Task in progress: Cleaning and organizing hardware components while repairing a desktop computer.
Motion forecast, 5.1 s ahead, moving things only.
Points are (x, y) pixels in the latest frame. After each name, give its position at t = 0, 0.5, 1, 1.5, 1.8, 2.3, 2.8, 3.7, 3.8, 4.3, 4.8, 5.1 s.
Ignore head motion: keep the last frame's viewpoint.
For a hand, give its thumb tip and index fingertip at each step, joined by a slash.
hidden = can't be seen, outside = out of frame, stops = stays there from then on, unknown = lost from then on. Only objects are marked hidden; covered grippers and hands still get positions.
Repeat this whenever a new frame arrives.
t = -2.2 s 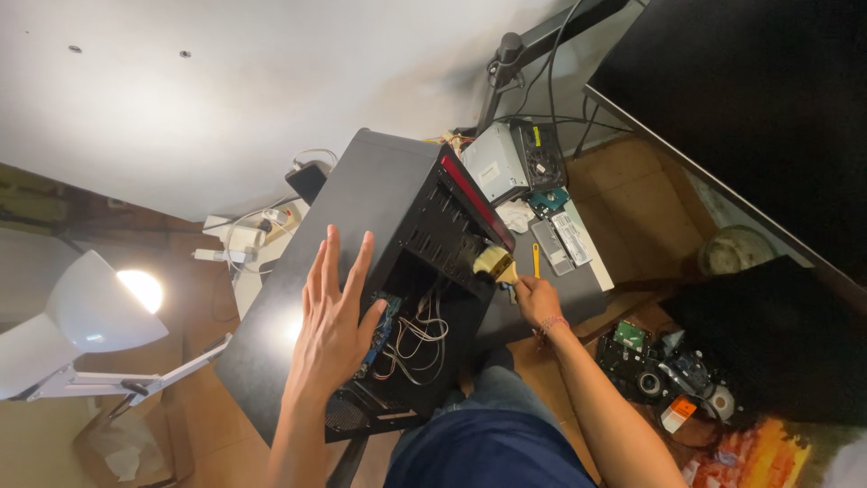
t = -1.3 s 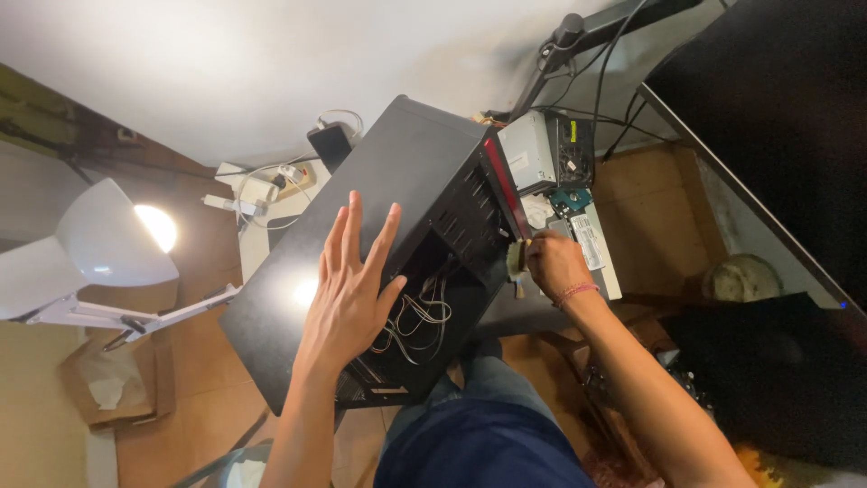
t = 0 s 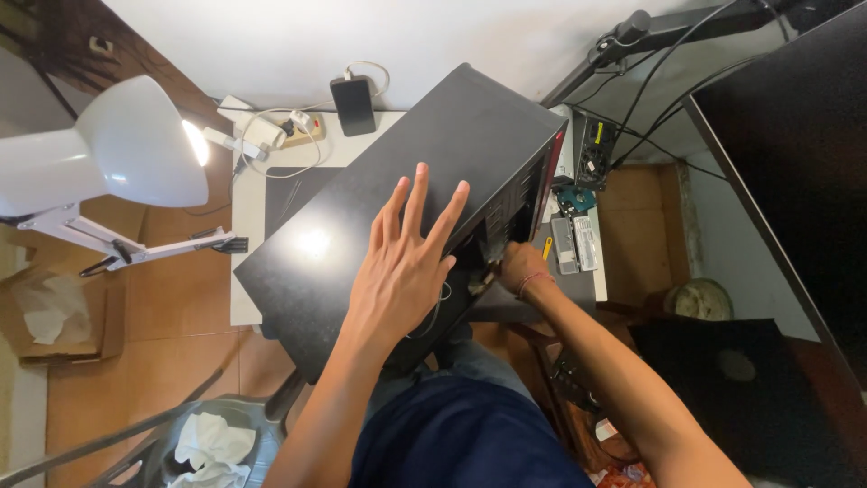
black computer case with red trim: (406, 230) (408, 234) (413, 232) (411, 235) (410, 238) (408, 242) (409, 238) (419, 241) (420, 241) (413, 243) (423, 249) (428, 251)
wide paintbrush with red-tipped wooden handle: (488, 278) (491, 275) (521, 253) (531, 248) (513, 267) (529, 249) (531, 251) (530, 235) (532, 244) (531, 255) (458, 281) (469, 250)
right hand: (494, 263)/(506, 260) (499, 270)/(514, 267) (525, 262)/(524, 271) (536, 260)/(536, 264) (520, 278)/(528, 280) (523, 266)/(516, 275) (532, 260)/(535, 246) (528, 245)/(534, 230) (529, 250)/(535, 235) (527, 271)/(535, 256) (466, 303)/(465, 296) (465, 255)/(466, 246)

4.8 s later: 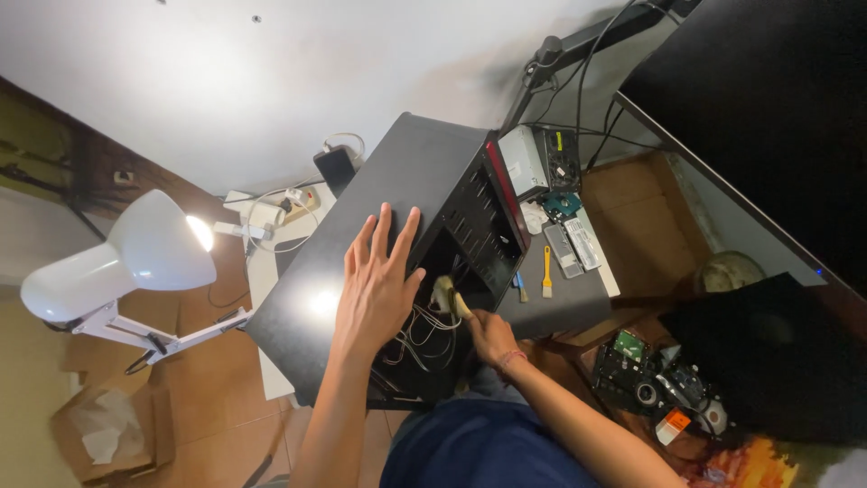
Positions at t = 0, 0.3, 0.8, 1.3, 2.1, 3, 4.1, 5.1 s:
black computer case with red trim: (396, 268) (402, 270) (406, 269) (408, 266) (409, 267) (413, 266) (401, 273) (408, 273)
wide paintbrush with red-tipped wooden handle: (455, 301) (458, 271) (445, 267) (437, 277) (420, 266) (418, 265) (428, 249) (423, 250)
right hand: (467, 319)/(466, 314) (455, 276)/(455, 269) (449, 286)/(450, 267) (440, 290)/(436, 290) (428, 278)/(426, 271) (425, 272)/(419, 270) (427, 259)/(419, 241) (428, 258)/(424, 243)

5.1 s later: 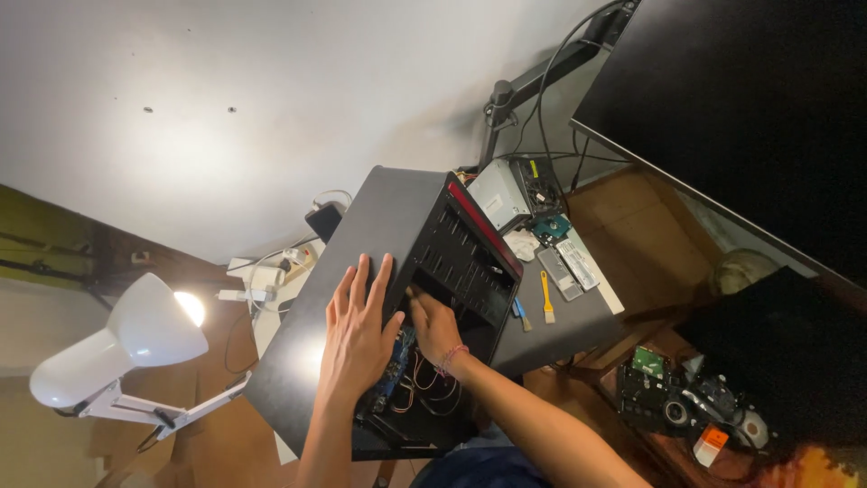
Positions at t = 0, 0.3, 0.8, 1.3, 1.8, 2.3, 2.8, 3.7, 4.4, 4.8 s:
black computer case with red trim: (390, 317) (392, 313) (390, 318) (389, 319) (386, 319) (378, 318) (379, 314) (376, 319) (383, 330) (382, 336)
wide paintbrush with red-tipped wooden handle: (412, 294) (417, 323) (433, 325) (432, 324) (444, 318) (438, 345) (450, 333) (497, 262) (489, 292) (424, 329)
left hand: (400, 315)/(385, 258) (401, 313)/(386, 257) (402, 317)/(385, 262) (403, 317)/(387, 262) (405, 319)/(389, 265) (403, 318)/(385, 263) (404, 317)/(387, 264) (403, 313)/(386, 260) (400, 308)/(378, 258) (371, 287)/(372, 260)
right hand: (417, 301)/(412, 288) (428, 336)/(419, 321) (446, 333)/(440, 322) (445, 337)/(442, 331) (453, 324)/(454, 320) (448, 349)/(447, 349) (457, 339)/(458, 338) (520, 286)/(510, 291) (499, 314)/(502, 321) (450, 351)/(441, 330)

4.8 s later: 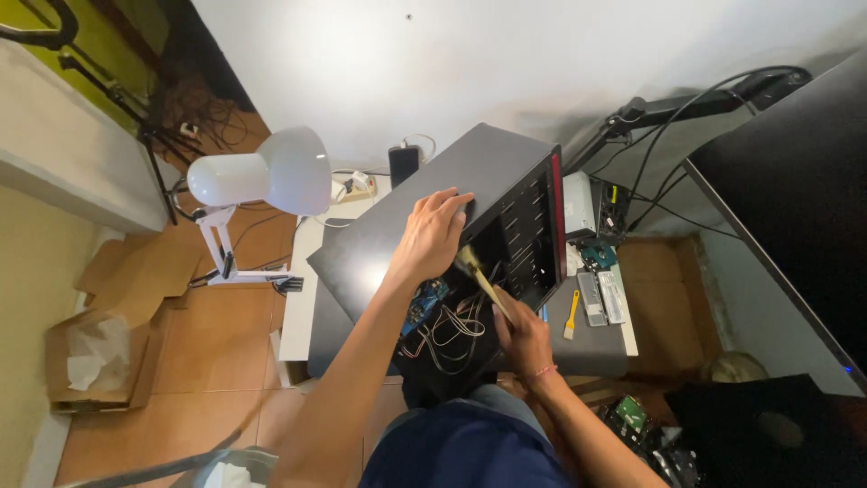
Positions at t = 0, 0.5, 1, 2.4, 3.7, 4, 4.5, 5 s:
black computer case with red trim: (447, 266) (437, 261) (440, 254) (445, 257) (461, 251) (463, 250) (475, 246) (495, 246)
wide paintbrush with red-tipped wooden handle: (481, 278) (486, 230) hidden (494, 261) (536, 274) (548, 271) (588, 226) (604, 249)
left hand: (461, 218)/(469, 195) (448, 216)/(460, 201) (454, 214)/(467, 200) (460, 216)/(471, 202) (466, 218)/(478, 205) (467, 220)/(478, 205) (473, 222)/(484, 203) (484, 233)/(480, 200)
right hand: (495, 307)/(497, 286) (468, 238)/(470, 235) (460, 256)/(463, 249) (493, 296)/(497, 272) (541, 310)/(545, 284) (565, 290)/(564, 280) (609, 247)/(604, 235) (631, 240)/(624, 244)

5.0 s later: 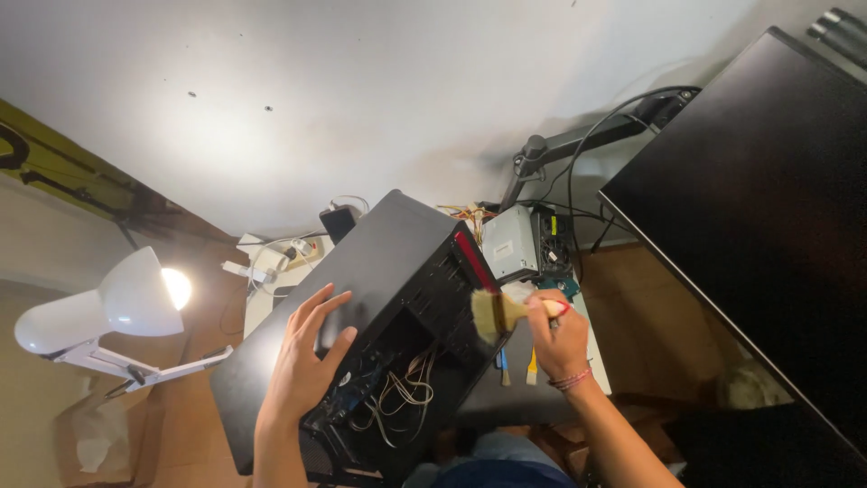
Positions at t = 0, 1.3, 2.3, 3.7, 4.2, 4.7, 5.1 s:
black computer case with red trim: (368, 342) (386, 348) (333, 366) (342, 366) (330, 354) (332, 344) (316, 330)
wide paintbrush with red-tipped wooden handle: (509, 312) (478, 231) (411, 249) (360, 237) (350, 232) (361, 228) (385, 215)
left hand: (353, 330)/(348, 294) (322, 418)/(281, 411) (239, 408)/(264, 392) (245, 370)/(259, 366) (231, 384)/(248, 383) (230, 376)/(254, 366) (243, 360)/(237, 360)
right hand: (534, 300)/(531, 303) (461, 242)/(489, 249) (374, 259)/(402, 258) (332, 246)/(374, 261) (326, 243)/(364, 254) (340, 238)/(377, 251) (377, 216)/(381, 218)

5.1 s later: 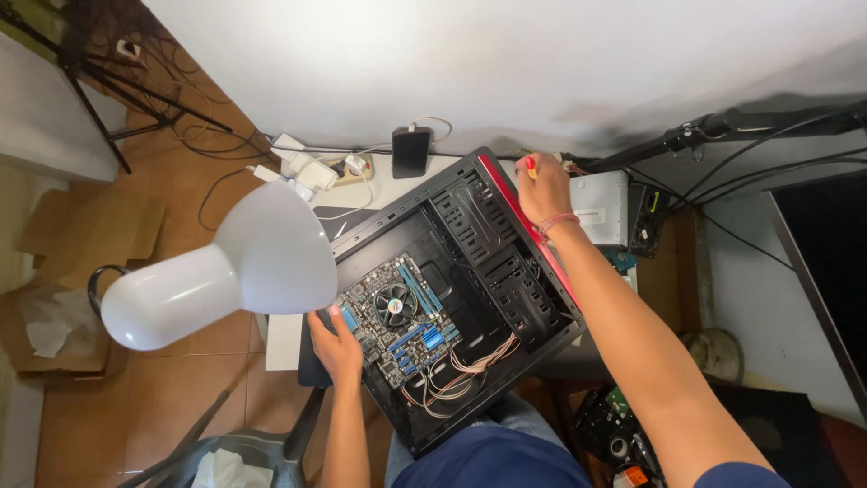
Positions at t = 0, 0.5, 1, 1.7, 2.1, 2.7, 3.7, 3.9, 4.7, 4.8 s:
black computer case with red trim: (444, 298) (446, 312) (476, 319) (480, 309) (469, 304) (474, 304) (472, 302) stops
wide paintbrush with red-tipped wooden handle: (531, 165) (538, 301) (458, 340) (482, 300) (503, 299) (518, 303) (532, 322) (546, 313) (518, 331) (510, 314)
left hand: (334, 308)/(317, 300) (336, 305)/(309, 291) (445, 340)/(467, 347) (482, 328)/(471, 313) (497, 326)/(488, 306) (511, 327)/(503, 307) (504, 345)/(520, 313) (514, 338)/(537, 309) (494, 362)/(515, 338) (491, 347)/(504, 315)
right hand: (523, 165)/(521, 167) (555, 283)/(541, 289) (473, 382)/(470, 361) (573, 282)/(589, 254) (570, 272)/(566, 249) (570, 273)/(569, 250) (579, 273)/(571, 252) stops

